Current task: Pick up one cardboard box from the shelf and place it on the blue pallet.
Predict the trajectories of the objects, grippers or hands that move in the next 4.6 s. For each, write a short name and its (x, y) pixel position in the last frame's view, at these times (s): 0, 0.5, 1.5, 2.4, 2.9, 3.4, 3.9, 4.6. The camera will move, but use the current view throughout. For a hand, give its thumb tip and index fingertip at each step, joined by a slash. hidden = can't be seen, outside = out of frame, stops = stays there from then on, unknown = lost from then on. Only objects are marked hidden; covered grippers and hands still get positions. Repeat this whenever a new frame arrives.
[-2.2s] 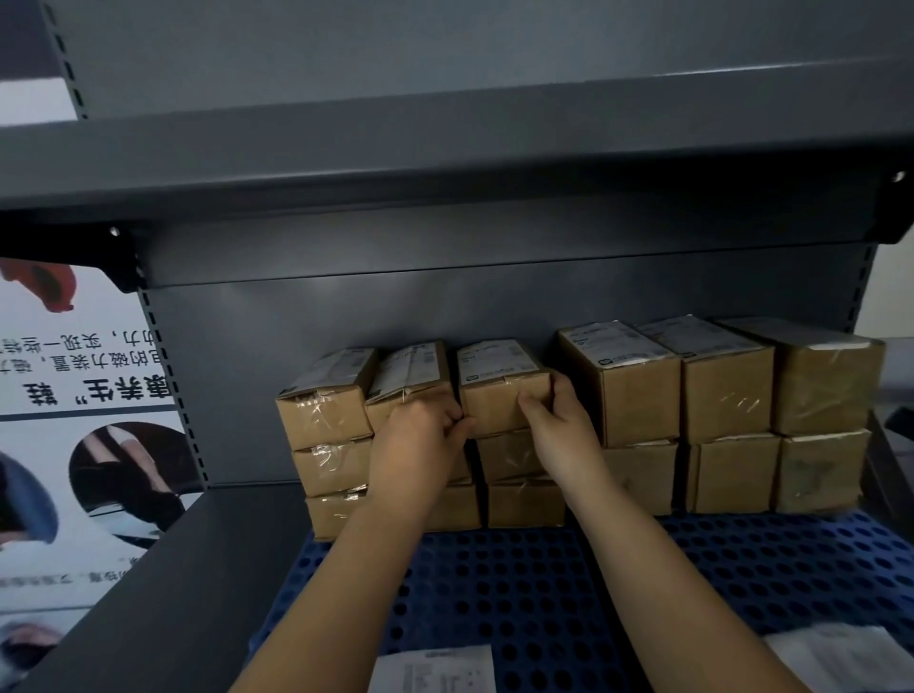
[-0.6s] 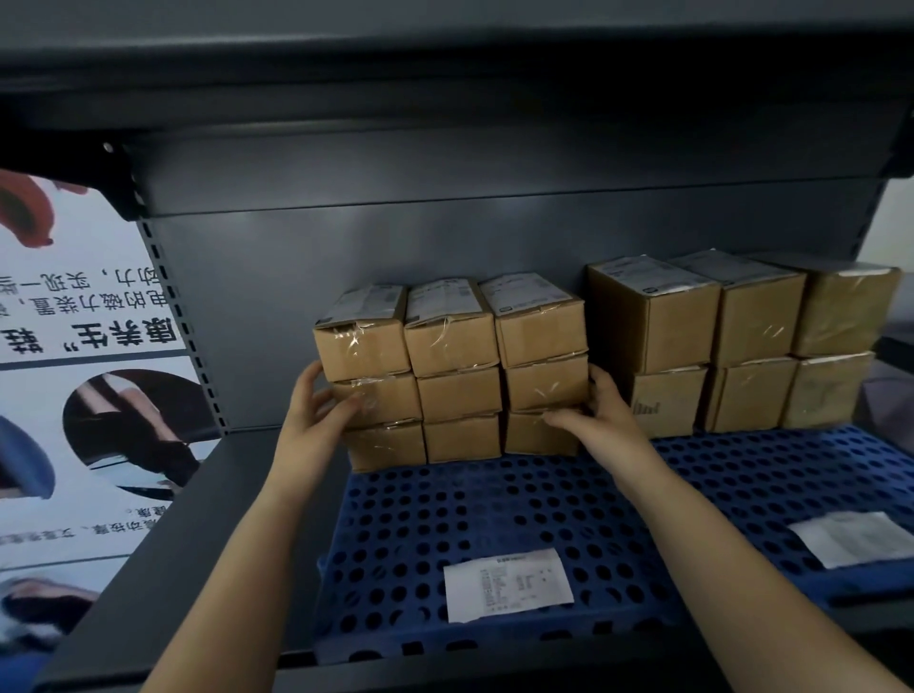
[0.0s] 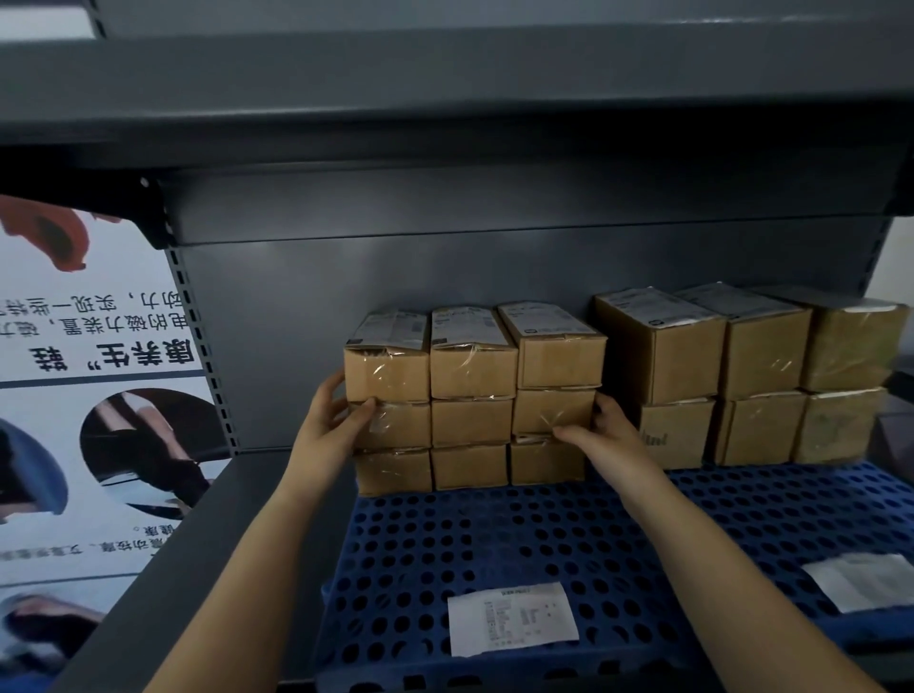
left hand: (372, 399)/(358, 363) (365, 384)/(347, 351) (357, 397)/(338, 364) (366, 421)/(344, 389) (368, 418)/(347, 385) (378, 416)/(353, 389) (380, 426)/(352, 390) (378, 430)/(354, 391)
right hand: (546, 421)/(574, 385) (555, 396)/(587, 345) (546, 405)/(581, 356) (521, 454)/(596, 392) (506, 446)/(607, 381) (513, 458)/(595, 371) (527, 457)/(566, 402) (540, 444)/(562, 397)

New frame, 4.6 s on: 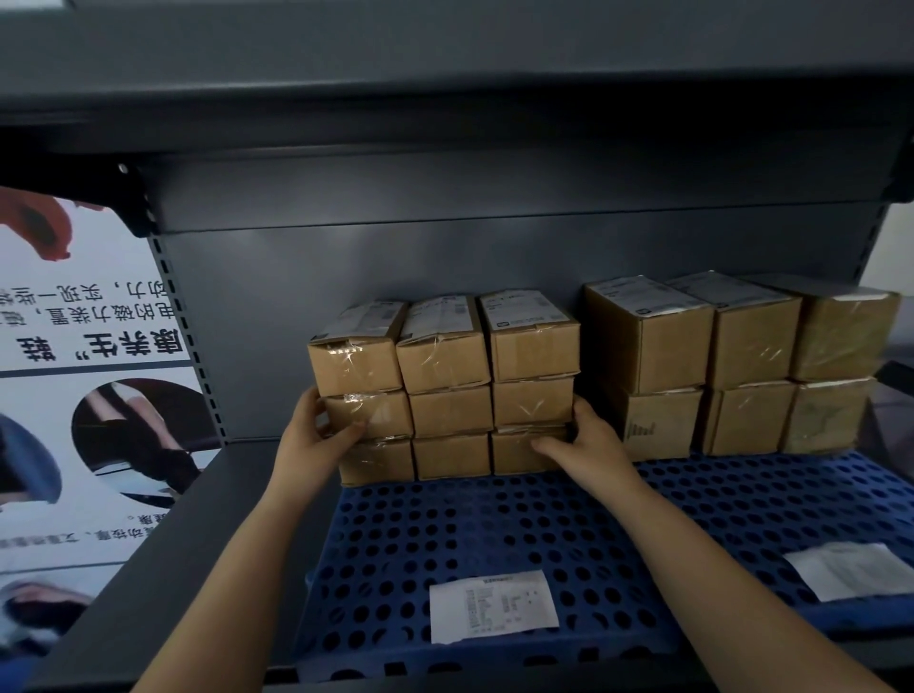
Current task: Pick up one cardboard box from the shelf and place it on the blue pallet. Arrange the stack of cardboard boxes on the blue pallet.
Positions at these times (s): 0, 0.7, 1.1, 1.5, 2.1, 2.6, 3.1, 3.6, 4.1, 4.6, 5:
left hand: (363, 421)/(339, 382) (350, 394)/(322, 350) (344, 385)/(316, 341) (346, 387)/(324, 342) (339, 385)/(316, 342) (331, 391)/(319, 363) (537, 455)/(524, 419) (695, 440)/(657, 377) (682, 405)/(631, 351) (684, 381)/(636, 327) (682, 374)/(635, 324)
right hand: (525, 435)/(549, 388) (532, 399)/(578, 330) (514, 402)/(553, 330) (526, 394)/(556, 334) (527, 392)/(568, 330) (547, 390)/(567, 334) (612, 466)/(616, 424) (789, 434)/(778, 389) (863, 418)/(879, 373) (824, 400)/(851, 344) (835, 383)/(851, 340)

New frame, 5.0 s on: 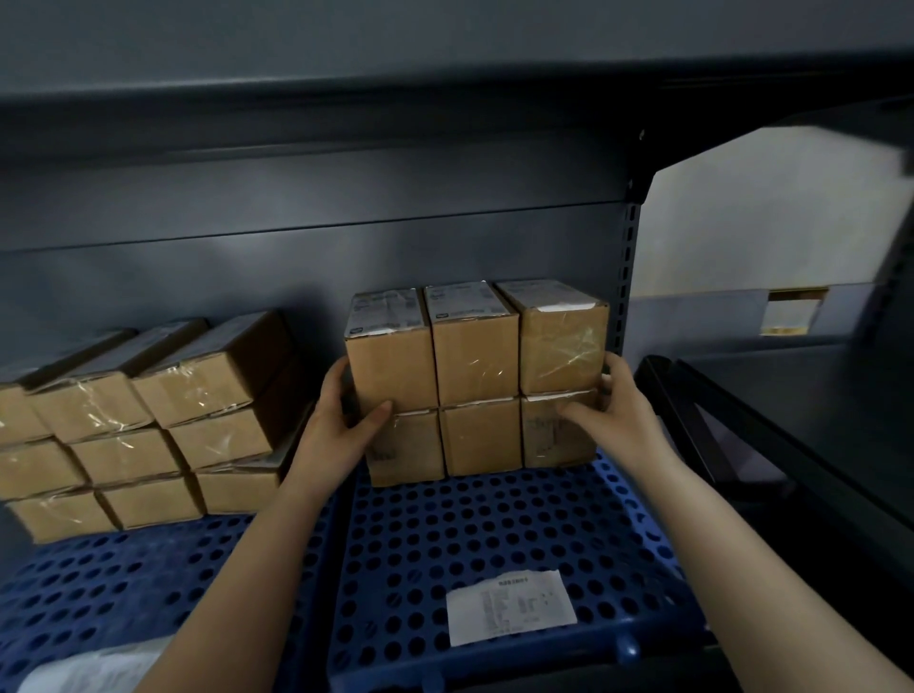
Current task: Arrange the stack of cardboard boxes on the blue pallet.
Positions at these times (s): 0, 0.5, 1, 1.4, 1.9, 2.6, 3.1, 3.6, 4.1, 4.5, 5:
small taped cardboard box: (206, 374) (206, 374) (206, 374) (206, 374) (206, 374) (206, 374) (206, 374) (206, 374) (221, 368) stops
left hand: (389, 399)/(352, 346) (383, 386)/(361, 349) (381, 396)/(359, 353) (381, 407)/(353, 359) (378, 441)/(350, 395) (272, 505)/(266, 458) (58, 549)/(53, 503) (24, 538)/outside (53, 518)/(24, 482) (52, 512)/(28, 480) (50, 510)/(23, 473)
right hand: (551, 397)/(584, 349) (558, 385)/(585, 347) (557, 388)/(583, 352) (560, 404)/(584, 362) (557, 460)/(571, 431) (384, 508)/(394, 467) (230, 512)/(303, 444) (240, 512)/(296, 439) (244, 515)/(286, 426) (251, 512)/(287, 422) (247, 515)/(277, 429)

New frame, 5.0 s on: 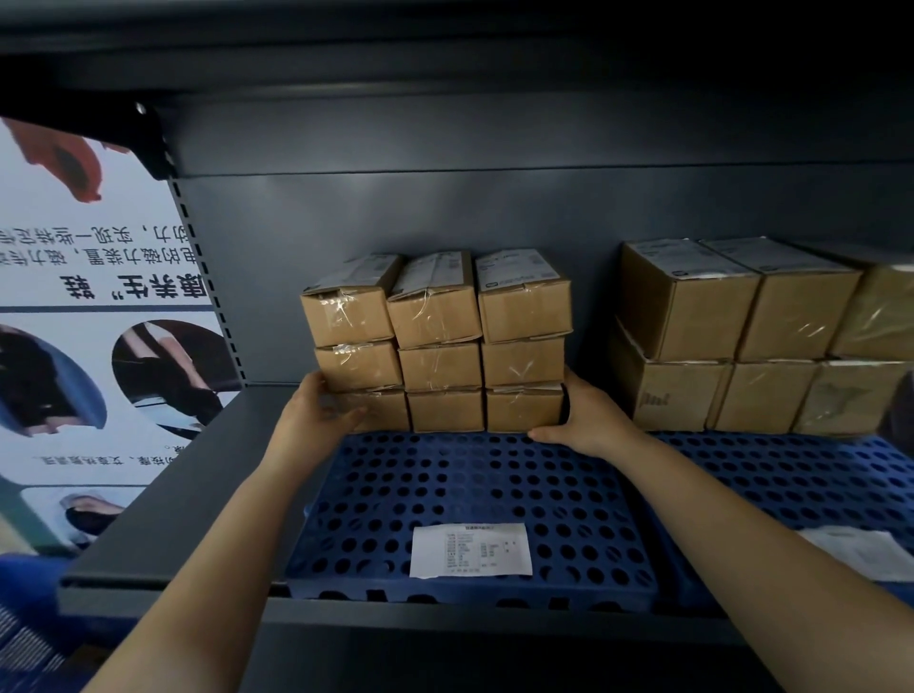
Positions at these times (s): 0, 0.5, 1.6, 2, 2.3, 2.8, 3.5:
small taped cardboard box: (524, 300) (522, 301) (545, 300) (552, 300) (542, 300) (533, 298) (531, 297)
left hand: (367, 406)/(335, 371) (358, 396)/(321, 355) (364, 339)/(332, 296) (356, 317)/(338, 290) (341, 315)/(328, 291) (345, 320)/(328, 294) (339, 319)/(313, 283)
right hand: (525, 436)/(537, 363) (525, 428)/(547, 353) (530, 368)/(593, 305) (557, 322)/(587, 283) (543, 330)/(572, 293) (536, 333)/(561, 297) (545, 320)/(585, 275)

